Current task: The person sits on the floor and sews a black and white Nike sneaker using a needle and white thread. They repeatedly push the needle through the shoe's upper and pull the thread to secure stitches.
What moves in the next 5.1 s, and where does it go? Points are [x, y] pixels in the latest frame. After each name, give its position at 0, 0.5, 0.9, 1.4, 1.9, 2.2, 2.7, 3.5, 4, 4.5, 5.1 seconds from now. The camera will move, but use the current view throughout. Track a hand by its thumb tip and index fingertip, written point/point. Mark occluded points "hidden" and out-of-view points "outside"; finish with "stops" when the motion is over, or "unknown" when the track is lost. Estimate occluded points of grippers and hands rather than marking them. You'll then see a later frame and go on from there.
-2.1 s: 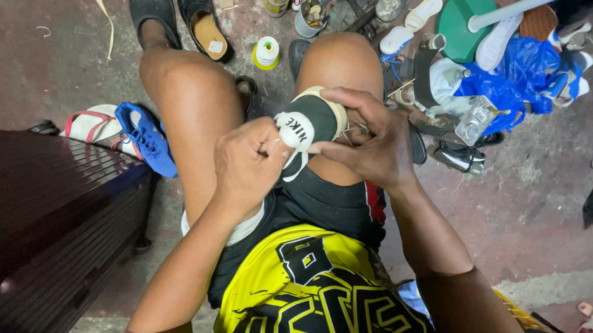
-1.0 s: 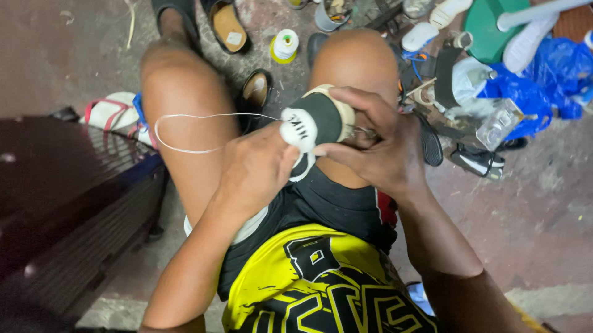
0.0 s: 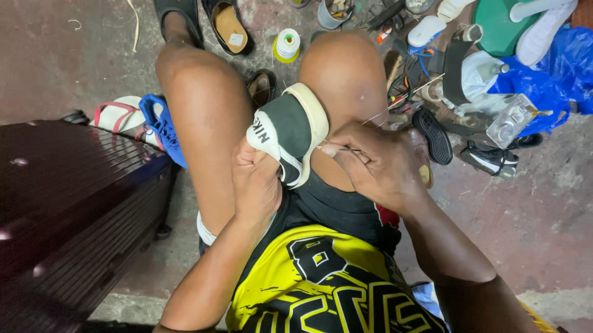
black and white Nike sneaker: [288, 132] [302, 130] [293, 134] [283, 135] [270, 125] [279, 121] [281, 120] [276, 117] [275, 113] [274, 114] [284, 137]
wooden-handled stitching needle (awl): [357, 153] [405, 140] [403, 142] [402, 144] [400, 146] [362, 156] [356, 156] [317, 130] [305, 125] [324, 130] [349, 137]
white sewing thread: [369, 121] [354, 142] [343, 123] [319, 148] [337, 128] [356, 121] [356, 121] hidden hidden hidden [181, 163]
left hand: [281, 143]/[282, 128] [285, 154]/[297, 132] [280, 161]/[287, 140] [265, 165]/[276, 140] [263, 126]/[274, 130] [273, 120]/[282, 125] [276, 121]/[285, 127] [283, 132]/[290, 128] [281, 123]/[286, 122] [280, 118]/[281, 124] [111, 170]/[119, 178]
right hand: [331, 151]/[336, 149] [392, 143]/[387, 154] [349, 156]/[352, 166] [367, 131]/[363, 150] [415, 114]/[397, 106] [346, 148]/[333, 129] [337, 147]/[321, 127] [331, 140]/[324, 133] [320, 138]/[317, 132] [314, 135]/[313, 125] [346, 138]/[351, 138]

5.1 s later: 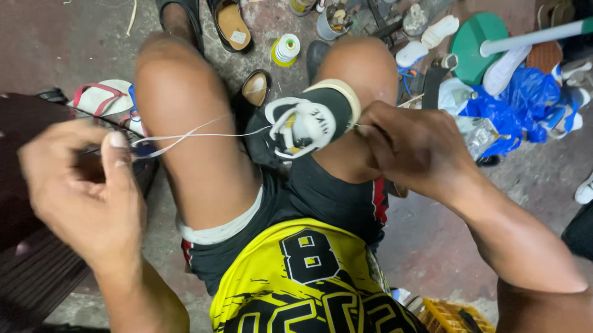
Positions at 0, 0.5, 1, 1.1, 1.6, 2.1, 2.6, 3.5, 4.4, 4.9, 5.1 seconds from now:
black and white Nike sneaker: [301, 122] [307, 123] [288, 134] [288, 138] [290, 135] [290, 129] [291, 134] [277, 122] [285, 116] [276, 126] [291, 135]
wooden-handled stitching needle (awl): [365, 127] [382, 128] [374, 155] [363, 155] [328, 146] [330, 141] [332, 145] [335, 152] [295, 155] [313, 155] [322, 156]
white sewing thread: [199, 135] hidden hidden hidden hidden hidden [328, 146] [324, 134] [297, 154] [329, 109] [333, 126]
left hand: [118, 137]/[125, 147] [307, 149]/[304, 141] [287, 157]/[293, 157] [294, 158]/[298, 160] [299, 158]/[305, 156] [291, 153]/[293, 152] [290, 159]/[302, 151] [320, 157]/[316, 145] [327, 169]/[307, 99] [323, 170]/[297, 95] [323, 164]/[286, 88]
right hand: [363, 128]/[367, 128] [379, 129]/[381, 129] [364, 148]/[355, 141] [356, 155]/[351, 147] [338, 150]/[332, 141] [346, 158]/[338, 146] [335, 156]/[344, 142] [347, 157]/[358, 148] [318, 157]/[318, 149] [400, 140]/[396, 122] [408, 136]/[395, 101]

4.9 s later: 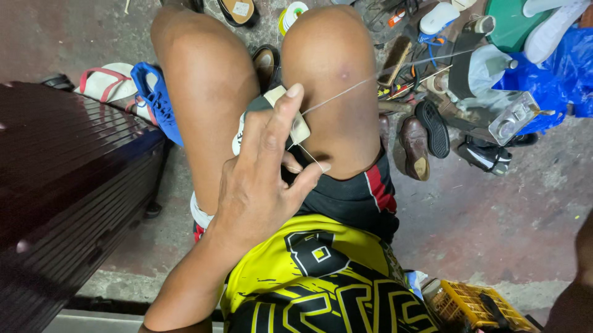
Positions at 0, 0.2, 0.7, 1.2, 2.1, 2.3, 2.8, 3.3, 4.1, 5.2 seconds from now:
black and white Nike sneaker: [271, 120] [287, 130] [278, 130] [306, 111] [341, 111] [342, 118] [349, 115] [323, 111] [304, 113] [295, 125]
wooden-handled stitching needle (awl): [314, 151] [323, 151] [347, 152] [372, 143] [429, 141] [432, 146] [408, 146] [406, 147] [402, 150] [400, 150]
white sewing thread: [334, 97] [337, 117] [328, 149] [364, 143] [234, 92] [239, 80] [395, 141] [367, 131] [347, 135] [347, 147]
left hand: [325, 167]/[292, 87] [324, 162]/[280, 78] [231, 151]/[231, 138] [306, 138]/[305, 126] [143, 74]/[122, 108] [193, 85]/[189, 99] [333, 137]/[337, 118] [311, 133]/[324, 121] [296, 138]/[301, 115] [274, 154]/[289, 121]
right hand: [414, 133]/[410, 113] [423, 128]/[410, 88] [310, 178]/[311, 110] [327, 143]/[342, 97] [386, 140]/[411, 98] [384, 143]/[410, 100] [355, 147]/[383, 96] [354, 163]/[400, 93] [422, 135]/[407, 144] [421, 115]/[399, 136]

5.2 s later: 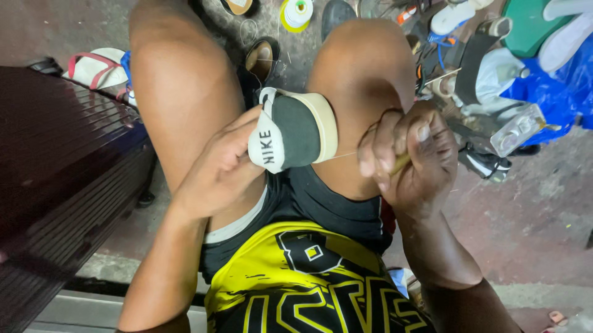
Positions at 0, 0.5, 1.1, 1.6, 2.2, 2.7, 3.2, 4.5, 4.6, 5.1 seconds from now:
black and white Nike sneaker: [293, 130] [285, 121] [296, 126] [308, 142] [298, 136] [289, 133] [412, 177] [383, 211] [388, 211] [399, 217]
wooden-handled stitching needle (awl): [402, 161] [405, 171] [418, 159] [430, 148] [415, 110] [388, 155] hidden hidden hidden hidden
white sewing thread: [347, 154] [357, 126] [355, 154] [357, 166] [346, 162] [343, 145] [432, 77] [413, 138] stops
left hand: [270, 159]/[287, 125] [285, 119]/[301, 119] [344, 166]/[340, 143] [340, 182]/[332, 161] [277, 182]/[278, 162] [278, 171]/[287, 154] [366, 272]/[396, 235] [257, 161]/[248, 132] [262, 158]/[255, 130] [273, 158]/[265, 132]
right hand: [426, 127]/[402, 146] [375, 158]/[384, 131] [392, 144]/[385, 154] [419, 134]/[409, 142] [411, 124]/[396, 149] [404, 113]/[389, 140] [403, 125]/[350, 110] [352, 132]/[288, 160] [351, 134]/[290, 162] [345, 148]/[291, 177]

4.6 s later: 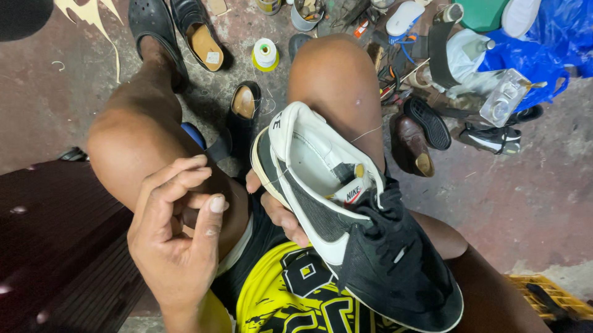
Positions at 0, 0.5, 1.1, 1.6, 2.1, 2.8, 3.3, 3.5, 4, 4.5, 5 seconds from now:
black and white Nike sneaker: [350, 215] [364, 217] [362, 219] [263, 171] [261, 172] [271, 152] [277, 149] stops
wooden-handled stitching needle (awl): hidden hidden hidden hidden hidden [438, 153] [358, 178] [357, 175] [348, 170] [339, 163] [326, 157]
white sewing thread: [363, 135] [363, 135] [363, 135] [363, 135] [363, 135] [337, 161] [355, 149] stops
left hand: [217, 194]/[201, 173] [227, 192]/[211, 172] [221, 192]/[209, 179] [266, 170]/[253, 161] [259, 167]/[260, 165] [274, 160]/[278, 151] [288, 162]/[285, 148] [291, 162]/[287, 148] [294, 162]/[289, 149] [291, 164]/[287, 150] [300, 165]/[294, 154]
right hand: [297, 152]/[246, 191] [297, 165]/[249, 205] [309, 148]/[261, 192] [304, 126]/[266, 119] [294, 131]/[270, 118] [461, 118]/[426, 135] [345, 171]/[327, 154] [340, 167]/[324, 151] [344, 169]/[329, 149] [344, 167]/[327, 147] [354, 183]/[332, 151]

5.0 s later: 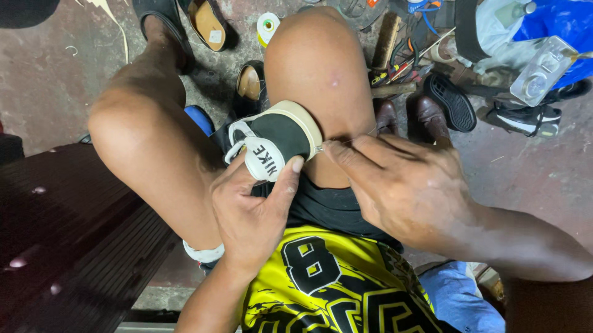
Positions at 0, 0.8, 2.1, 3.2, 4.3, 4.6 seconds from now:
black and white Nike sneaker: [275, 142] [275, 139] [267, 139] [262, 152] [277, 152] [275, 152]
wooden-handled stitching needle (awl): [326, 150] [332, 150] [347, 149] [339, 151] [288, 171] [285, 172]
left hand: [297, 159]/[290, 147] [304, 163]/[299, 149] [294, 155]/[288, 147] [276, 182]/[272, 174] [290, 170]/[289, 174] [289, 170]/[288, 177]
right hand: [357, 179]/[333, 144] [364, 177]/[349, 155] [336, 152]/[333, 143] [340, 154]/[338, 145] [307, 179]/[289, 168] [297, 177]/[286, 171]

